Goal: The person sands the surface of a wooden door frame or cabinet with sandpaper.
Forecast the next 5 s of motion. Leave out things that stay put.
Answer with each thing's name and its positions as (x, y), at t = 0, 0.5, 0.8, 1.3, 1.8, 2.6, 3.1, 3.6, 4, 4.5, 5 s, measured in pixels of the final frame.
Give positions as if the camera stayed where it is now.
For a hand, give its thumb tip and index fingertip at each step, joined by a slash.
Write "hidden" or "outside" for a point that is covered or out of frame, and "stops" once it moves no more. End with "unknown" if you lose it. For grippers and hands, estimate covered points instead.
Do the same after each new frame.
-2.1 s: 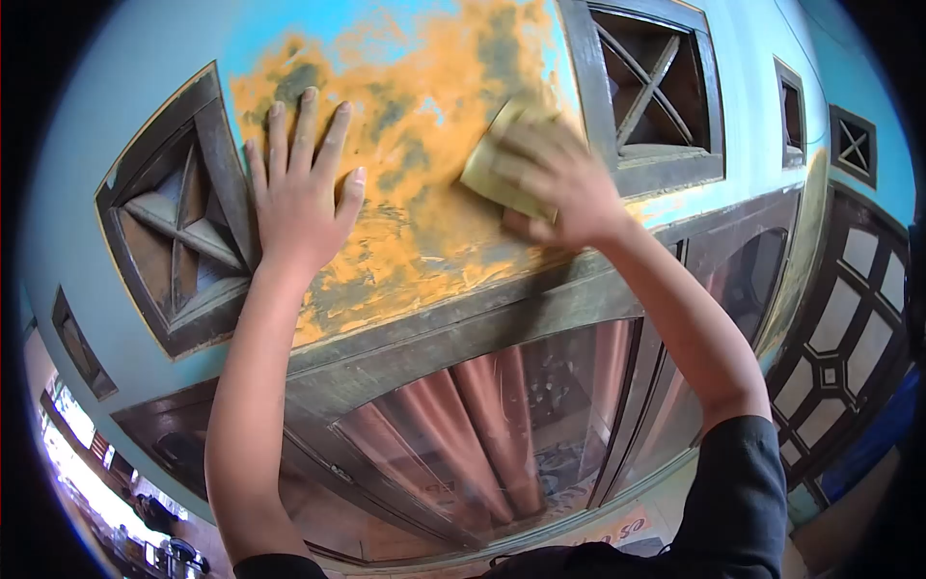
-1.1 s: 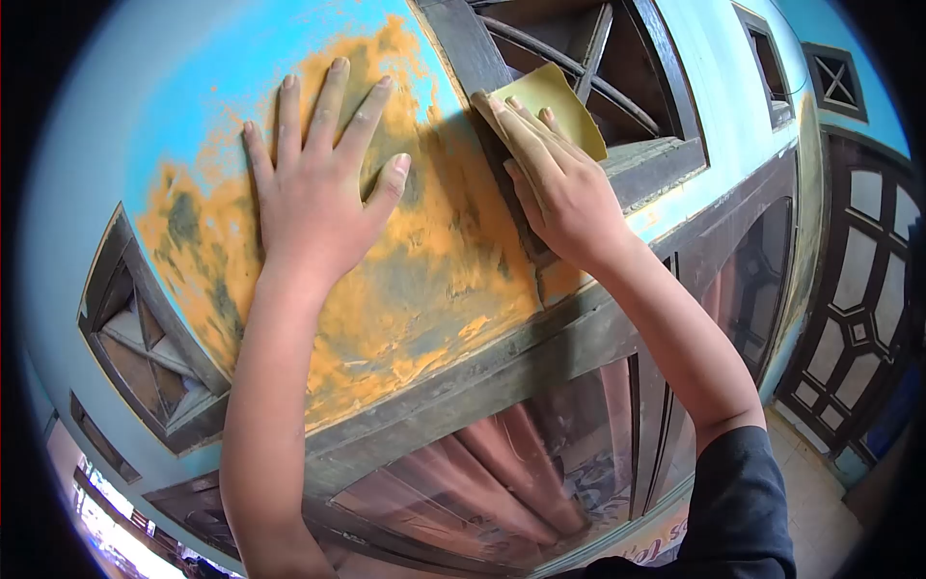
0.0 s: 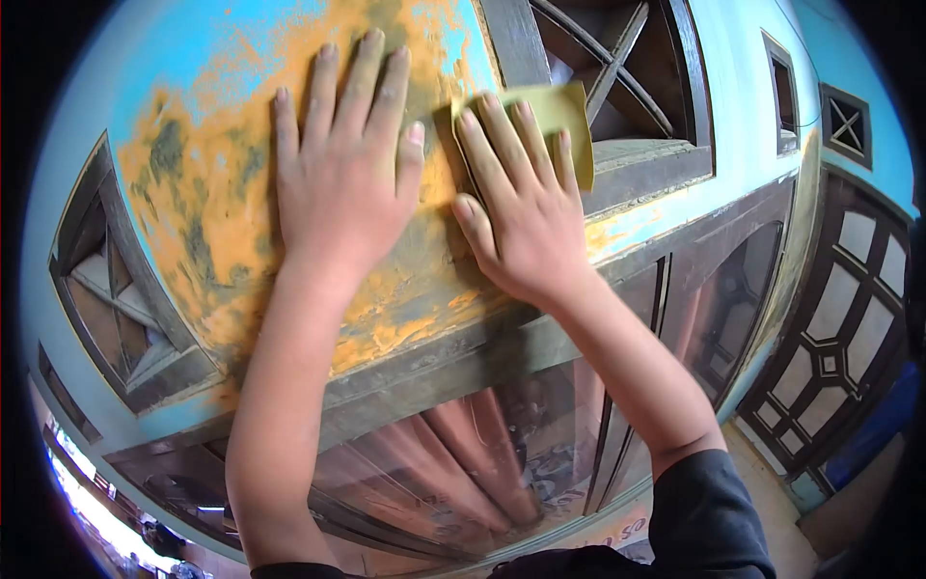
yellow-green sandpaper sheet: (524, 140) (504, 101) (491, 77) outside hidden hidden (193, 94) (102, 121) (102, 129) (102, 122) (87, 148)
left hand: (404, 126)/(404, 52) (368, 25)/outside (248, 48)/outside (163, 100)/(154, 43) (143, 95)/(126, 61) (174, 130)/(174, 93) (205, 132)/(202, 63) (172, 52)/(184, 3) (175, 54)/(185, 3) (168, 41)/(172, 0) (146, 76)/(149, 32)
right hand: (454, 195)/(464, 114) (398, 1)/outside (434, 132)/(416, 53) outside (242, 19)/outside (215, 73)/(202, 59) (224, 60)/(219, 25) outside outside outside outside

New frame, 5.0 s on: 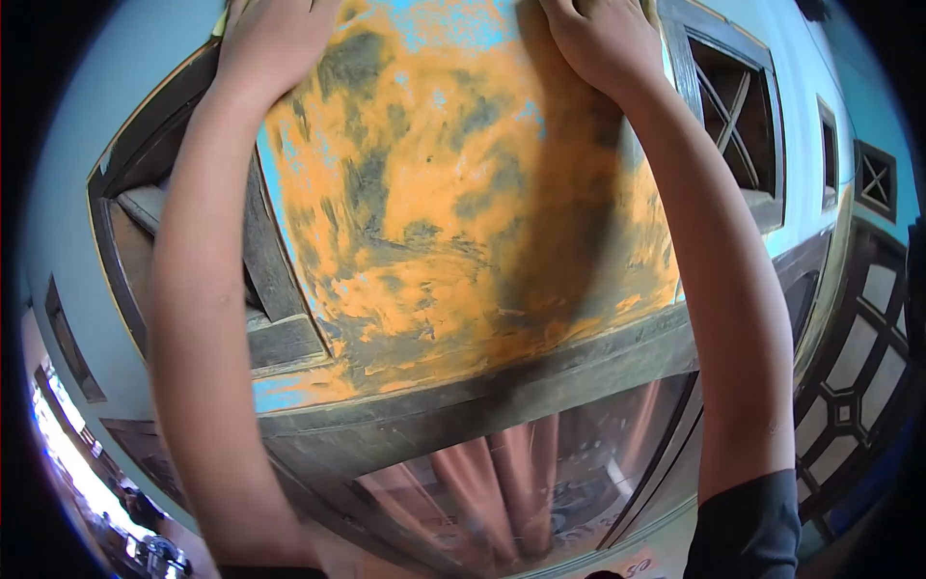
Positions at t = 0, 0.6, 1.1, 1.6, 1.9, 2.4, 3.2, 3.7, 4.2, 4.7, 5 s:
yellow-green sandpaper sheet: (224, 20) (424, 63) (341, 63) (449, 170) (341, 163) (310, 392) (312, 386) (374, 373) (355, 342) (502, 310) (508, 298)
left hand: outside (454, 113)/(491, 55) (419, 120)/(457, 64) (474, 227)/(518, 161) (425, 245)/(444, 174) (357, 426)/(342, 384) (381, 408)/(343, 362) (447, 395)/(402, 351) (422, 372)/(385, 320) (509, 379)/(528, 362) (470, 383)/(474, 374)

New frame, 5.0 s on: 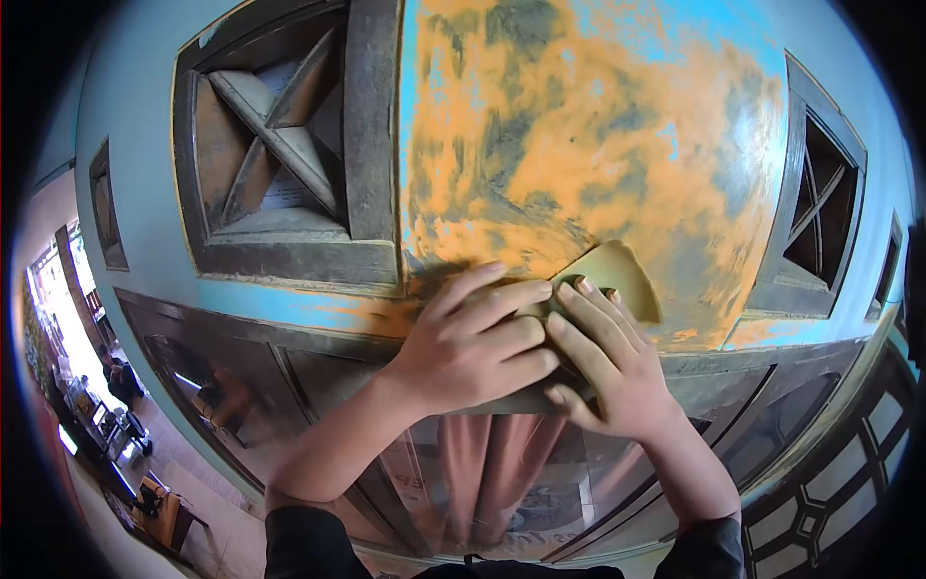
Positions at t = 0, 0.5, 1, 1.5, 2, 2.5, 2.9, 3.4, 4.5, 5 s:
yellow-green sandpaper sheet: (596, 292) (533, 240) (505, 184) (487, 169) (477, 195) (515, 187) (533, 167) (576, 231) (753, 162) (653, 278)
left hand: (534, 359)/(541, 353) (443, 363)/(437, 316) unknown
right hand: (546, 395)/(541, 327) (482, 329)/(463, 248) (442, 311)/(426, 228) (439, 289)/(416, 212) (439, 306)/(420, 230) (467, 314)/(446, 234) (481, 277)/(457, 196) (531, 308)/(517, 235) (680, 214)/(681, 144) (619, 331)/(607, 276)

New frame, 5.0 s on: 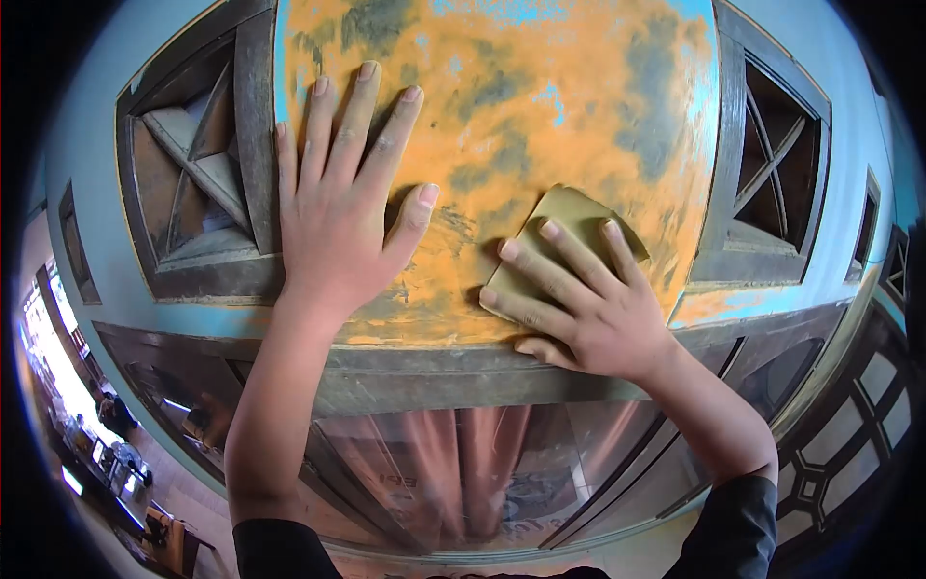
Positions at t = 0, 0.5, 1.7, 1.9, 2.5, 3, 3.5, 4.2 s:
yellow-green sandpaper sheet: (561, 258) (614, 173) (486, 243) (526, 208) (559, 79) (497, 61) outside (635, 7)
left hand: (424, 183)/(416, 94) (412, 267)/(413, 180) (399, 138)/(416, 62) (396, 144)/(416, 67) (442, 225)/(476, 135) (594, 238)/(632, 128) outside (637, 4)/outside
right hand: (530, 319)/(503, 261) (530, 248)/(520, 172) (452, 320)/(425, 248) (462, 319)/(439, 240) (609, 161)/(577, 131) (587, 186)/(561, 145) (669, 133)/(683, 67) (659, 122)/(669, 65)

